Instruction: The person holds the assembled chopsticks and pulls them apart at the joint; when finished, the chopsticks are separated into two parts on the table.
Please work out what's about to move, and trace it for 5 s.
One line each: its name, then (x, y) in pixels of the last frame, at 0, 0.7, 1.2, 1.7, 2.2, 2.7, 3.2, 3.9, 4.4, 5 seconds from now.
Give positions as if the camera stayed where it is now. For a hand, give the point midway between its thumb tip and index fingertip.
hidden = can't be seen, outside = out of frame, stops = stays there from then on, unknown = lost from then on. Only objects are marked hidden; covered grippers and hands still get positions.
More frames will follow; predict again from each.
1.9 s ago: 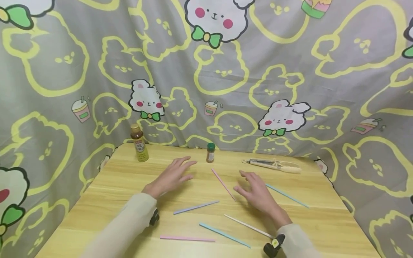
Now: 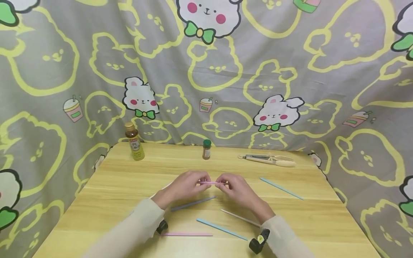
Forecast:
pink chopstick: (212, 183) (212, 184) (174, 176) (183, 171) (197, 164) (199, 168) (200, 171) stops
pink chopstick half: hidden hidden hidden (246, 170) (232, 168) (230, 170) (226, 172) stops
white chopstick: (160, 191) (160, 191) (160, 191) (160, 191) (160, 191) (160, 191) (160, 191) (160, 191) (156, 192) (166, 183)
left hand: (210, 187) (211, 187) (185, 176) (189, 172) (200, 166) (203, 168) (203, 173) (187, 169) (170, 185) (179, 175)

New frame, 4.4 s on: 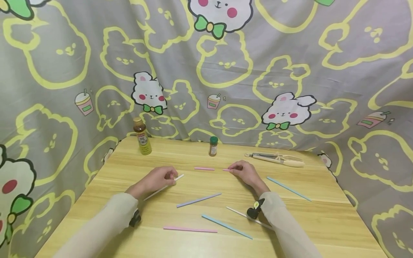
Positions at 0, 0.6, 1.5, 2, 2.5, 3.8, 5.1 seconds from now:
white chopstick: (164, 188) (175, 180) (210, 191) (215, 192) (167, 178) (205, 173) (206, 175)
white chopstick half: hidden hidden hidden hidden (265, 179) (232, 176) (230, 176)
left hand: (176, 181) (185, 171) (207, 188) (211, 194) (173, 181) (204, 175) (205, 177)
right hand: (230, 171) (231, 164) (215, 194) (221, 195) (260, 180) (230, 177) (237, 214)

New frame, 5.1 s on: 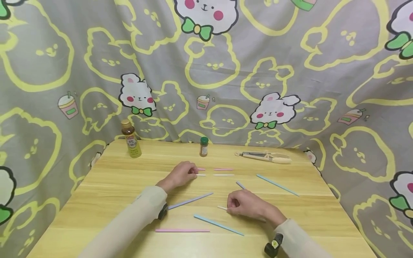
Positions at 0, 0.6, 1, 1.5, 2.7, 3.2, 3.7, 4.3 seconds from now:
white chopstick: (241, 216) (231, 193) (217, 175) (211, 184) (158, 182) (181, 178) (196, 179) (197, 181)
white chopstick half: hidden hidden hidden hidden (267, 170) (234, 173) (222, 178) (222, 180)
left hand: (197, 177) (206, 181) (213, 187) (208, 189) (161, 185) (183, 180) (197, 179) (198, 181)
right hand: (229, 213) (223, 178) (223, 171) (216, 185) (263, 172) (232, 174) (221, 180) (219, 181)

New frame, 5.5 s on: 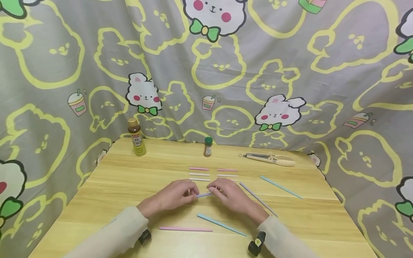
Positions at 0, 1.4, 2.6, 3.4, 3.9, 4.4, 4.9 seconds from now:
purple chopstick: (202, 195) (187, 186) (199, 185) stops
purple chopstick half: hidden (236, 183) (224, 185) stops
purple chopstick: (258, 199) hidden hidden (256, 189) (225, 189) (217, 191) (185, 185)
left hand: (196, 199) (190, 188) (198, 186) (198, 184) (218, 184) (212, 194) (190, 187)
right hand: (209, 190) (231, 184) (227, 184) (251, 188) (227, 191) (220, 196) (239, 187)

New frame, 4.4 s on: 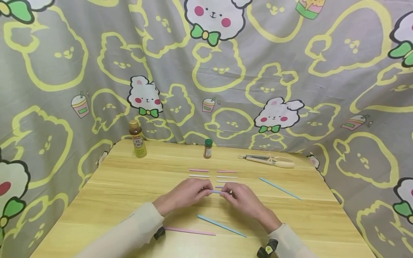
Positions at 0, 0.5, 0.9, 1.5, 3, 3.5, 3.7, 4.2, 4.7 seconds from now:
purple chopstick: (217, 191) (185, 185) (191, 188) (197, 190) (198, 191) hidden hidden hidden (203, 192)
purple chopstick half: hidden (245, 186) (234, 191) (225, 192) stops
light blue chopstick: (221, 226) (221, 226) (221, 226) (221, 226) (222, 225) (221, 210) (217, 201) (214, 198) (177, 181)
left hand: (212, 194) (190, 188) (193, 190) (198, 192) (198, 193) (209, 197) (213, 202) (212, 201) (187, 185)
right hand: (220, 197) (239, 188) (230, 193) (221, 194) (222, 225) (221, 215) (219, 204) (215, 202) (245, 188)

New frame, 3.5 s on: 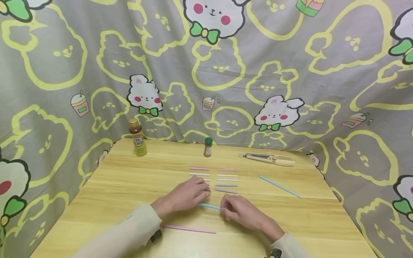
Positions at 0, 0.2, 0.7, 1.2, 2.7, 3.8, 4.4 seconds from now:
light blue chopstick: (221, 209) (217, 200) (214, 196) (177, 180) (199, 196) stops
light blue chopstick half: hidden hidden hidden (252, 186) (229, 198) stops
left hand: (209, 195) (213, 201) (212, 200) (187, 184) (202, 198) stops
right hand: (221, 213) (219, 203) (215, 201) (244, 187) (225, 200) (255, 176) (279, 187)

